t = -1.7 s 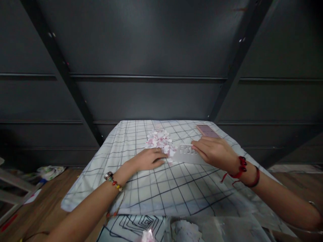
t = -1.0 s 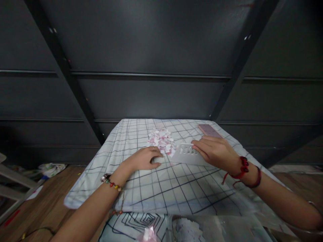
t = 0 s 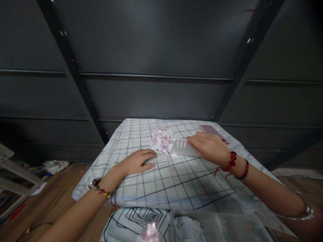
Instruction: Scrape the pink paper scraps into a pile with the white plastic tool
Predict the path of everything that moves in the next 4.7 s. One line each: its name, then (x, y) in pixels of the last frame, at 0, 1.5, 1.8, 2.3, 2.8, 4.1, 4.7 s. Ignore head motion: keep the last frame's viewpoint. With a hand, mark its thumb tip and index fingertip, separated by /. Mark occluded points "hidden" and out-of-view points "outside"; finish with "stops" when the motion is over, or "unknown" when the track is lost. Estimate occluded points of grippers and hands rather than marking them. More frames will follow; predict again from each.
white plastic scraper tool: (184, 147) (187, 157) (187, 170) (181, 184) (162, 204) (175, 143) (174, 145)
left hand: (155, 165)/(159, 159) (152, 167)/(152, 161) (151, 175)/(153, 163) (131, 185)/(140, 167) (132, 185)/(141, 167) (157, 155)/(158, 134) unknown
right hand: (188, 143)/(189, 144) (195, 154)/(196, 155) (198, 163)/(199, 165) (193, 181)/(190, 179) (175, 197)/(173, 196) (183, 139)/(186, 139) (181, 140)/(184, 140)

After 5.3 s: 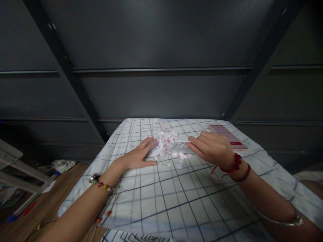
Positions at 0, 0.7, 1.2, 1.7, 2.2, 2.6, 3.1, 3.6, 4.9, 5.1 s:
white plastic scraper tool: (181, 148) (188, 137) (199, 138) (177, 153) (174, 157) (178, 150) (175, 154) (169, 158) (172, 159) (182, 160)
right hand: (188, 144)/(192, 144) (196, 134)/(199, 134) (205, 132)/(208, 132) (184, 151)/(187, 148) (183, 154)/(185, 151) (184, 148)/(190, 149) (181, 153)/(183, 150) (177, 157)/(178, 153) (182, 159)/(182, 154) (188, 156)/(189, 152)

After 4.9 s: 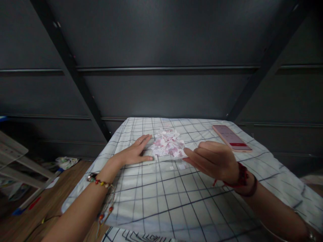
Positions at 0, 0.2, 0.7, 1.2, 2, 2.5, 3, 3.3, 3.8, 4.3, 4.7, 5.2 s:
white plastic scraper tool: (176, 159) (185, 160) (196, 162) (190, 160) (182, 158) (173, 164) (182, 165) (184, 162) (182, 170) (184, 177) (156, 193) (141, 199)
pile of pink paper scraps: (168, 144) (168, 144) (168, 144) (168, 144) (169, 143) (169, 144) (170, 144) (169, 144) (169, 147) (166, 151) stops
left hand: (152, 160)/(152, 136) (152, 164)/(153, 137) (153, 164)/(153, 138) (153, 162)/(153, 138) (154, 164)/(154, 138) (152, 162)/(152, 138) (152, 158)/(151, 139) (152, 160)/(152, 140) (152, 161)/(151, 141) (143, 167)/(139, 148) (122, 185)/(124, 165) (118, 183)/(123, 167)
right hand: (186, 159)/(186, 154) (192, 156)/(193, 152) (202, 152)/(210, 155) (198, 150)/(205, 153) (190, 154)/(195, 154) (179, 166)/(178, 160) (187, 167)/(186, 162) (190, 158)/(193, 156) (190, 171)/(198, 178) (200, 179)/(199, 186) (174, 196)/(173, 202) (144, 195)/(158, 188)

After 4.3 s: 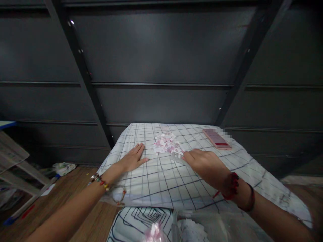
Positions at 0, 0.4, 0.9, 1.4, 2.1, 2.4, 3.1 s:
white plastic scraper tool: (179, 158) (162, 168) (152, 171) (172, 170) (143, 198) (165, 172) (195, 154)
left hand: (148, 159)/(144, 146) (133, 172)/(133, 159) (131, 170)/(132, 160) (130, 170)/(132, 161) (131, 170)/(133, 160) (131, 170)/(133, 161) (161, 153)/(159, 137)
right hand: (188, 157)/(188, 163) (172, 168)/(172, 173) (155, 166)/(162, 166) (174, 164)/(180, 167) (151, 193)/(156, 199) (169, 165)/(176, 168) (199, 150)/(198, 150)

